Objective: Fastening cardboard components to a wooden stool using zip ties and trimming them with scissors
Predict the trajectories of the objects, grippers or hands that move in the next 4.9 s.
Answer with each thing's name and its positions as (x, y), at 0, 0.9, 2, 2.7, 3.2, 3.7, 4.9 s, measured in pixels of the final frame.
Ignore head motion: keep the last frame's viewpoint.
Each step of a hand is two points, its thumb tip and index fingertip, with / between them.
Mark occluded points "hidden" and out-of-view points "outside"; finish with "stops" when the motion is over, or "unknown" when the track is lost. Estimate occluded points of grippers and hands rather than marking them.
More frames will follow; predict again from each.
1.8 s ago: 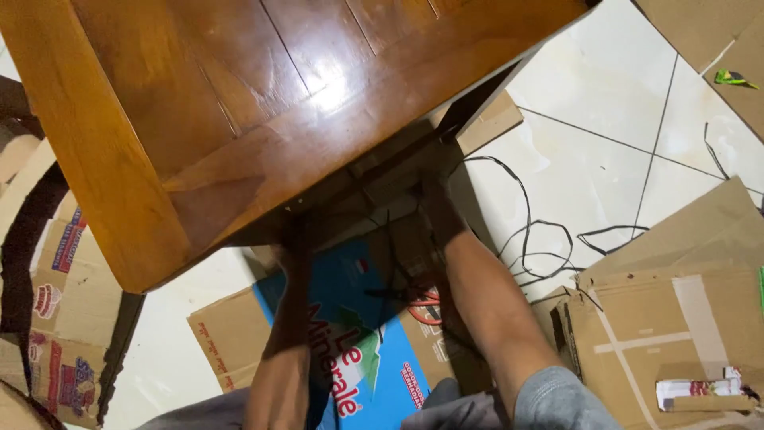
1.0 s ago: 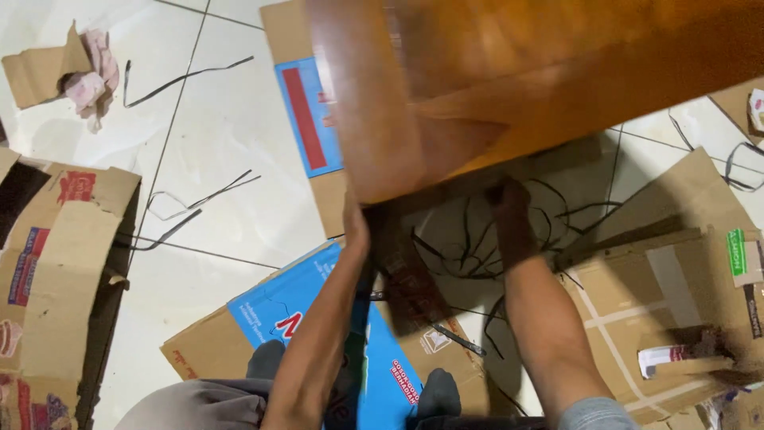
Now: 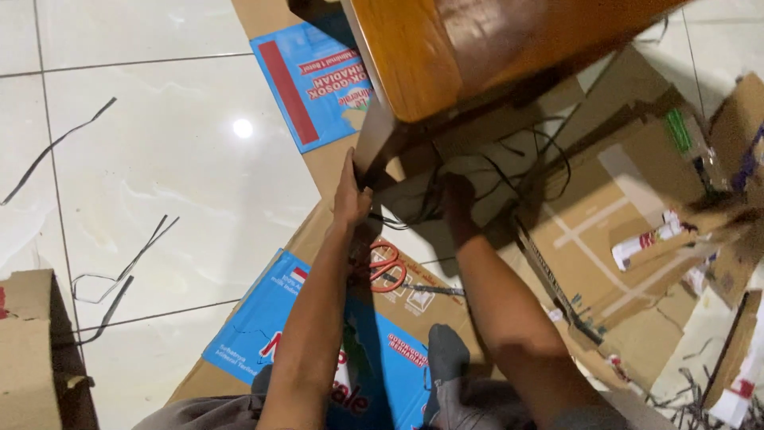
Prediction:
varnished wooden stool: (477, 54) (455, 120) stops
folded brown cardboard strip: (663, 245) (663, 245) (663, 245) (537, 181) (477, 208) (467, 171) (563, 177)
left hand: (368, 193)/(351, 151) (508, 274)/(506, 269) (466, 267)/(456, 260) (480, 246)/(475, 240) (512, 306)/(514, 251) (522, 264)/(488, 232) (498, 205)/(529, 191)
right hand: (448, 198)/(454, 194) (486, 281)/(491, 288) (656, 277)/(663, 272) (566, 243)/(563, 219) (572, 205)/(557, 181) (522, 208)/(515, 192) (531, 228)/(548, 208)

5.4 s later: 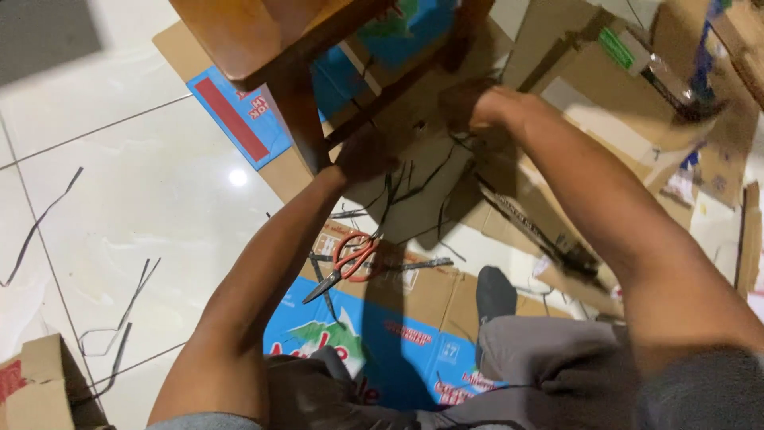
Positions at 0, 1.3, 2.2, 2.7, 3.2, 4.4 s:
folded brown cardboard strip: (424, 119) (407, 80) (411, 82) (418, 70) (412, 77) (397, 85)
left hand: (400, 162)/(389, 144) (356, 103)/(353, 105) (385, 113)/(363, 94) (394, 115)/(367, 83) (381, 119)/(366, 100) (378, 103)/(352, 90)
right hand: (476, 119)/(477, 112) (426, 72)/(414, 53) (429, 75)/(425, 51) (460, 26)/(461, 17) (445, 41)/(438, 39) (415, 87)/(400, 61)

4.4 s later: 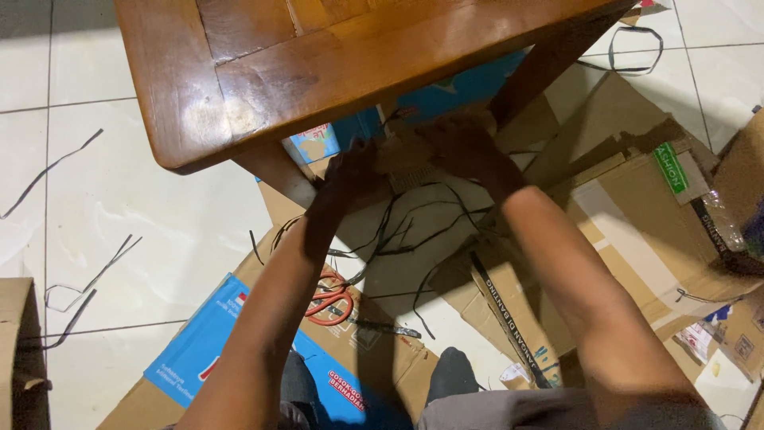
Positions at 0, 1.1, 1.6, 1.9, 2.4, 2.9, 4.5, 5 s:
folded brown cardboard strip: (408, 149) (406, 148) (399, 150) (402, 156) (397, 161) (399, 165) (400, 153) (409, 172)
left hand: (388, 158)/(367, 136) (377, 158)/(367, 165) (361, 166)/(353, 162) (365, 172)/(358, 160) (358, 178)/(349, 170) (360, 198)/(357, 168) (378, 180)/(358, 170) (364, 203)/(346, 190)
right hand: (427, 157)/(419, 127) (420, 169)/(426, 153) (410, 151)/(409, 125) (414, 157)/(411, 131) (393, 157)/(402, 123) (395, 161)/(395, 127) (412, 162)/(413, 145) (425, 177)/(424, 168)

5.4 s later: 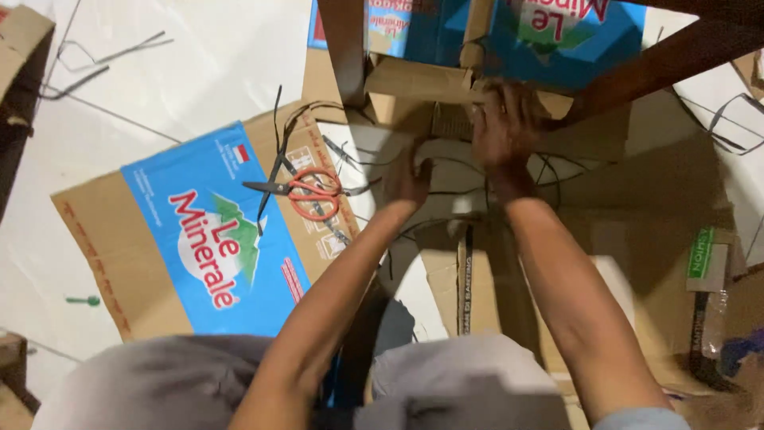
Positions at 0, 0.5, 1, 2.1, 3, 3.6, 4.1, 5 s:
thin black plastic tie: hidden hidden hidden (449, 222) (427, 158) (397, 128) (460, 108) (470, 75)
left hand: (431, 156)/(424, 135) (416, 84)/(431, 59) (413, 83)/(423, 66) (419, 95)/(430, 79) (356, 150)/(350, 156) (368, 143)/(371, 145) (426, 143)/(434, 122) (434, 67)/(433, 64)
right hand: (478, 98)/(494, 82) (508, 117)/(485, 94) (425, 173)/(413, 160) (449, 218)/(446, 230) (473, 200)/(481, 185) (416, 144)/(411, 117) (497, 103)/(495, 89) (500, 78)/(492, 51)

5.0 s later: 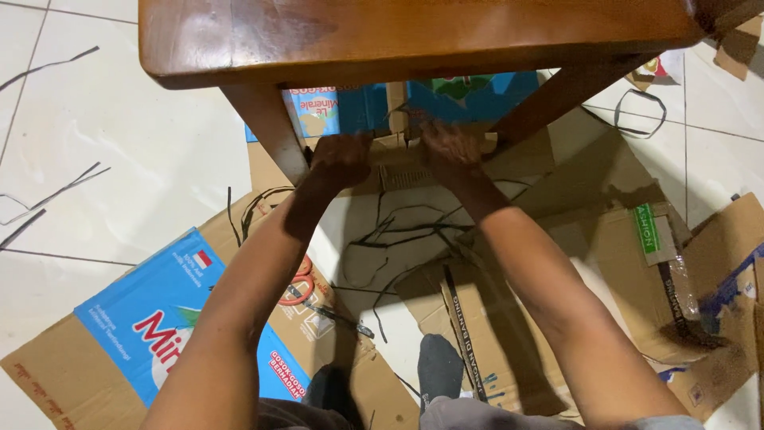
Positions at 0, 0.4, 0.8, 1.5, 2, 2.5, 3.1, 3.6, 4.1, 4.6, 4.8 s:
thin black plastic tie: (400, 139) (400, 136) (400, 135) (407, 128) (404, 127) (403, 135) (403, 132) (458, 126) (446, 124) (473, 141) (462, 179)
left hand: (366, 139)/(364, 136) (374, 166)/(366, 138) (374, 168)/(367, 137) (382, 148)/(374, 141) (379, 129)/(359, 111) (398, 142)/(386, 139) (398, 140)/(376, 151) (431, 147)/(435, 116) (430, 134)/(453, 114) (443, 145)/(433, 140) (456, 143)/(444, 148)
right hand: (426, 134)/(412, 116) (439, 143)/(426, 125) (420, 127)/(408, 108) (419, 128)/(409, 110) (418, 132)/(409, 113) (416, 133)/(407, 115) (417, 131)/(409, 113) (423, 135)/(418, 117) (434, 140)/(431, 127) (471, 165)/(486, 136) (470, 179)/(472, 181)

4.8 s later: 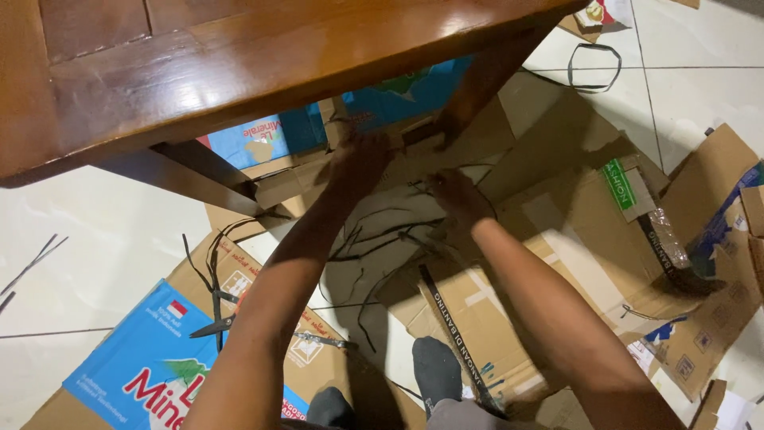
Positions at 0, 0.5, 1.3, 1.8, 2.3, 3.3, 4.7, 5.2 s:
thin black plastic tie: (418, 179) (409, 152) (421, 158) (425, 165) (415, 188) (415, 195) (413, 137) (424, 149)
left hand: (396, 148)/(389, 153) (391, 151)/(377, 144) (402, 151)/(398, 129) (403, 151)/(398, 130) (405, 150)/(400, 129) (419, 139)/(422, 141) (409, 131)/(407, 135) (413, 132)/(413, 121)
right hand: (424, 178)/(428, 178) (421, 138)/(428, 150) (435, 162)/(435, 174) (422, 155)/(426, 164) (427, 135)/(420, 139) (419, 132)/(411, 142) (426, 120)/(427, 124) (414, 142)/(418, 139)

